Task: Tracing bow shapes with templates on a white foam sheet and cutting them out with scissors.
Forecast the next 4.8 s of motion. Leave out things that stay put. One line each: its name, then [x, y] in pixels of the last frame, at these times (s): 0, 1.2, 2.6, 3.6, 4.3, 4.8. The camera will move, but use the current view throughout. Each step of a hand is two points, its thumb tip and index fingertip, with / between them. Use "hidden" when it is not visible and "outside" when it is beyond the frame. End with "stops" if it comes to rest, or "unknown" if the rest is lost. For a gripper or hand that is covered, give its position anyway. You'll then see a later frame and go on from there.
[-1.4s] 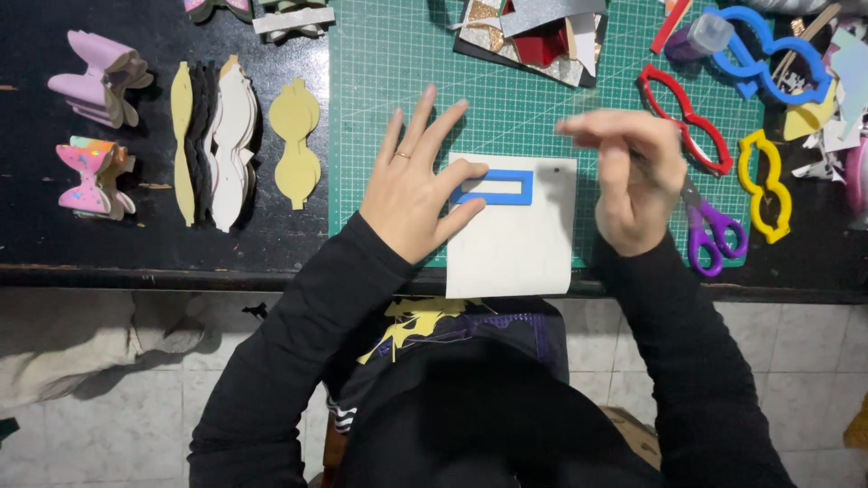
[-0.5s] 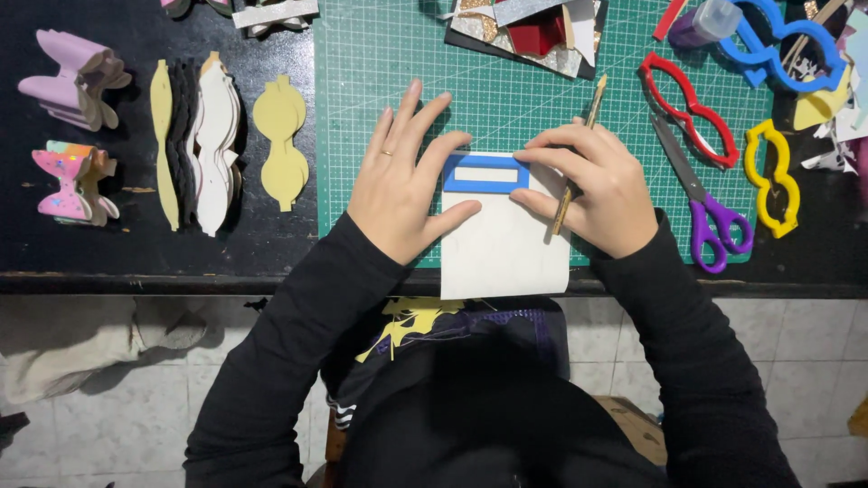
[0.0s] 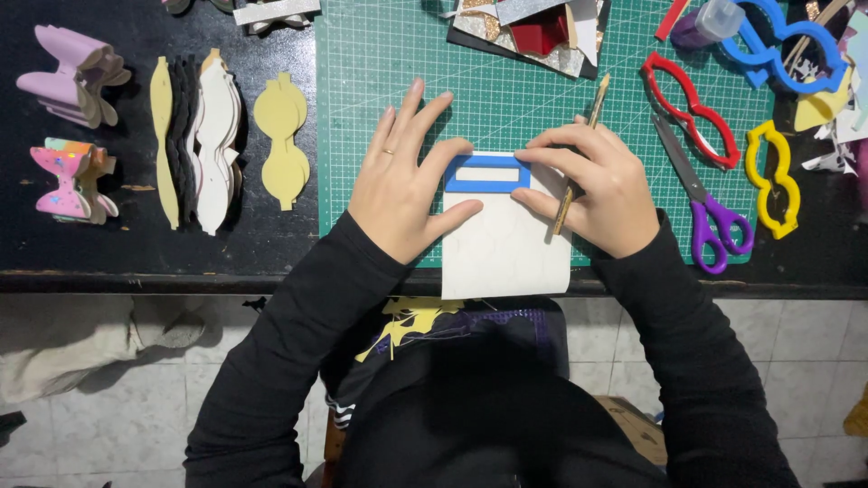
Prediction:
blue rectangular template: [487, 174] [513, 160] stops
pencil: [580, 155] [610, 144] [604, 142] [567, 164] [619, 168] [564, 155]
left hand: [478, 207]/[462, 155] [477, 205]/[463, 138] [500, 181]/[499, 145] [498, 182]/[493, 154] [496, 178]/[491, 150] [497, 174]/[490, 150]
right hand: [514, 197]/[525, 157] [544, 181]/[556, 144] [542, 180]/[556, 143] [519, 160]/[551, 152] [562, 164]/[589, 158] [508, 157]/[527, 152]

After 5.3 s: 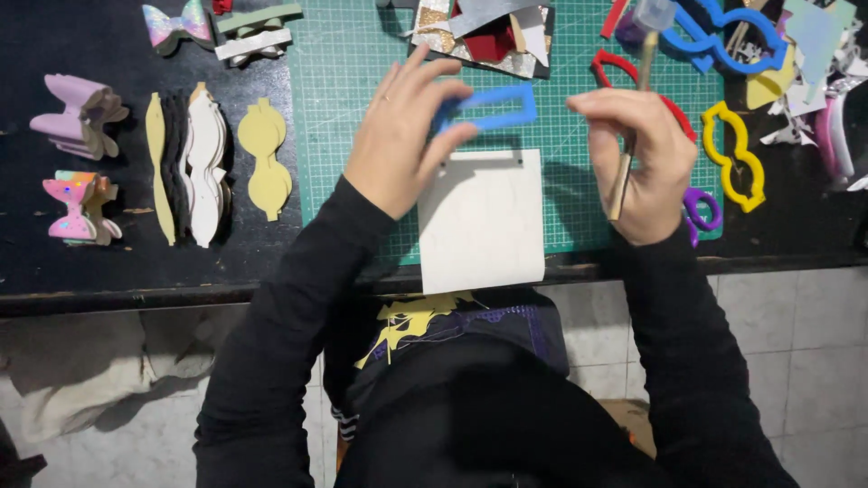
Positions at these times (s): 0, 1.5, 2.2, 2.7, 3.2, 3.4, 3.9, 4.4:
blue rectangular template: [488, 110] [550, 85] stops
white foam sheet: [481, 221] [477, 201] [430, 216] [434, 217] [469, 232] [467, 227] [438, 229] [411, 174]
purple-handled scissors: [685, 203] [685, 203] [685, 203] [685, 191] [611, 259] [564, 243] [550, 244] [557, 278]
left hand: [474, 133]/[460, 97] [425, 322]/[450, 271] [436, 282]/[447, 250] [442, 279]/[447, 239] [462, 286]/[472, 252] [456, 294]/[464, 266] [503, 334]/[512, 290] [481, 258]/[474, 244]
right hand: [592, 122]/[597, 110] [506, 292]/[502, 269] [635, 265]/[642, 238] [696, 236]/[724, 179] [576, 282]/[583, 253] [531, 270]/[541, 258] [510, 268]/[520, 255] [523, 320]/[534, 295]

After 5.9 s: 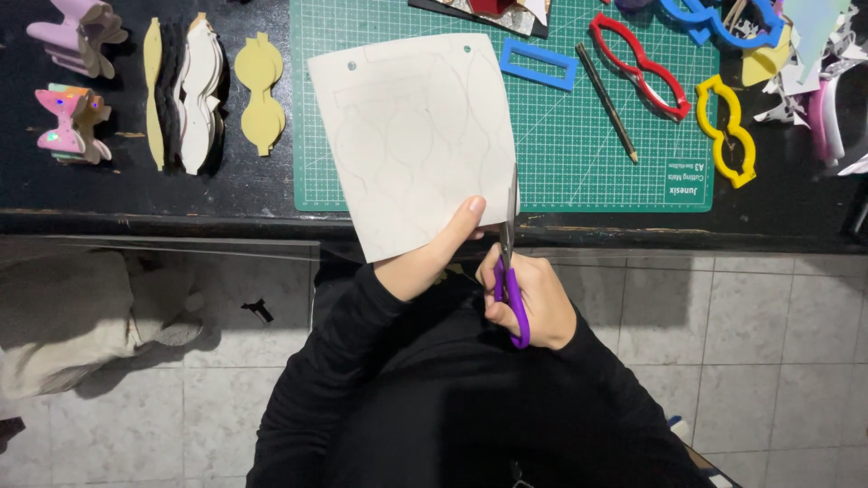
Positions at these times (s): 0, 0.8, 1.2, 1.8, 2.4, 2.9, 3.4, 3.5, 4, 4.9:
white foam sheet: [415, 144] [419, 151] [416, 163] [432, 181] [445, 194] [432, 156] [434, 158] [434, 158] [443, 158] [451, 161]
purple-handled scissors: [509, 256] [515, 255] [516, 254] [521, 252] [521, 251] [528, 251] [530, 251] [529, 251] [536, 251] [539, 253]
left hand: [479, 204]/[485, 193] [488, 213]/[493, 209] [495, 219]/[502, 231] [496, 220]/[503, 220] [496, 217]/[499, 214] [491, 221]/[488, 206] [490, 227]/[489, 215] [490, 226]/[488, 211] [489, 234]/[490, 216] [486, 240]/[477, 188]
right hand: [486, 316]/[494, 289] [493, 314]/[493, 286] [498, 314]/[487, 287] [502, 313]/[488, 286] [503, 309]/[494, 291] [509, 312]/[498, 288] [509, 310]/[497, 286] [510, 310]/[499, 288] [518, 317]/[502, 286] [524, 323]/[512, 294]

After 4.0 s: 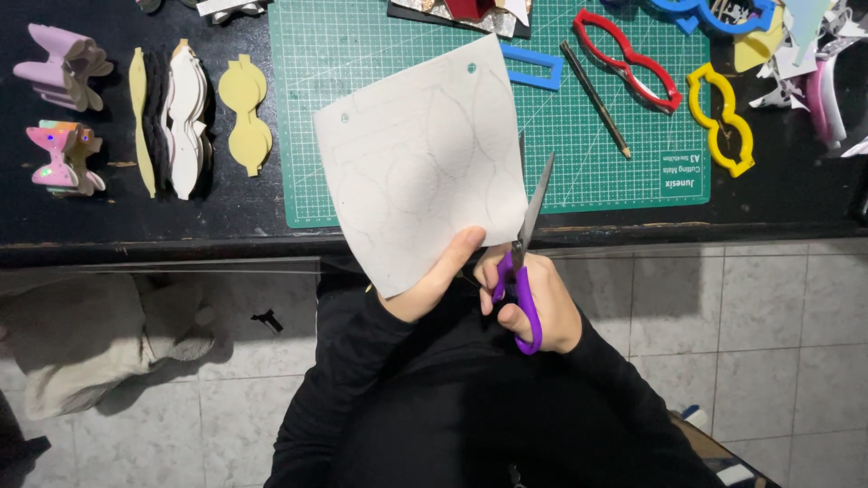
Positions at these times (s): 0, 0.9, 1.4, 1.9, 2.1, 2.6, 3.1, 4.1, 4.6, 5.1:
white foam sheet: [425, 163] [432, 165] [430, 166] [437, 172] [439, 175] [438, 176] [447, 178] [449, 183] stops
left hand: [476, 236]/[477, 218] [472, 243]/[460, 191] [470, 244]/[455, 191] [463, 249]/[451, 191] [463, 253]/[451, 191] [460, 254]/[449, 192] [460, 262]/[457, 210] [456, 267]/[456, 215] [456, 267]/[455, 224] [418, 310]/[445, 240]
right hand: [506, 321]/[494, 288] [511, 327]/[504, 295] [512, 327]/[507, 298] [516, 329]/[510, 302] [520, 335]/[508, 301] [514, 330]/[519, 306] [525, 335]/[520, 303] [525, 336]/[525, 303] stops

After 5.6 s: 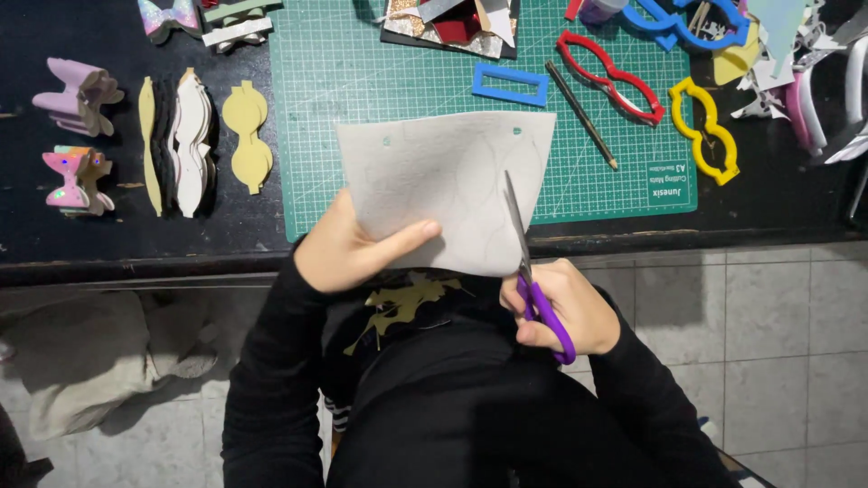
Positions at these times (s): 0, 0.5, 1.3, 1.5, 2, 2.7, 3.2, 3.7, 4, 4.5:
white foam sheet: [446, 191] [439, 216] [437, 223] [436, 223] [447, 231] [463, 242] [461, 241] [458, 245] stops
purple-handled scissors: [525, 270] [528, 270] [525, 268] [524, 267] [528, 262] [531, 251] stops
left hand: [433, 239]/[436, 185] [436, 248]/[434, 216] [436, 257]/[434, 224] [435, 257]/[434, 225] [448, 266]/[443, 217] [466, 275]/[462, 238] [465, 273]/[463, 241] [460, 278]/[459, 243] stops
right hand: [519, 341]/[530, 312] [500, 314]/[496, 306] [493, 308]/[487, 296] [493, 305]/[486, 297] [492, 303]/[480, 288] [486, 302]/[484, 259] [485, 300]/[486, 255] [491, 298]/[485, 257] [486, 296]/[486, 246] [487, 296]/[477, 258]

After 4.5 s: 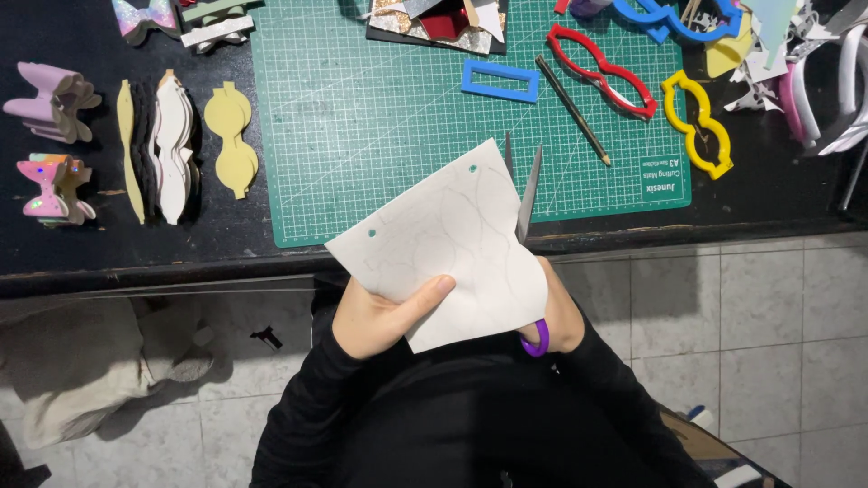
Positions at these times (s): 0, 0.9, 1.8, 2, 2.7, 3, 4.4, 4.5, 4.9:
white foam sheet: [443, 252] [436, 258] [429, 265] [429, 267] [428, 275] [423, 276] [410, 278] [410, 278] [423, 282]
left hand: [447, 285]/[443, 248] [437, 289]/[435, 233] [426, 291]/[431, 229] [425, 294]/[430, 229] [418, 298]/[430, 228] [415, 300]/[429, 231] [401, 300]/[419, 228] [401, 301]/[419, 229] [411, 307]/[433, 229]
right hand: [480, 299]/[468, 261] [492, 305]/[482, 275] [498, 311]/[489, 285] [498, 313]/[493, 288] [506, 316]/[519, 305] [509, 316]/[525, 304] [510, 315]/[536, 303] [510, 315]/[536, 304] [509, 325]/[532, 310]

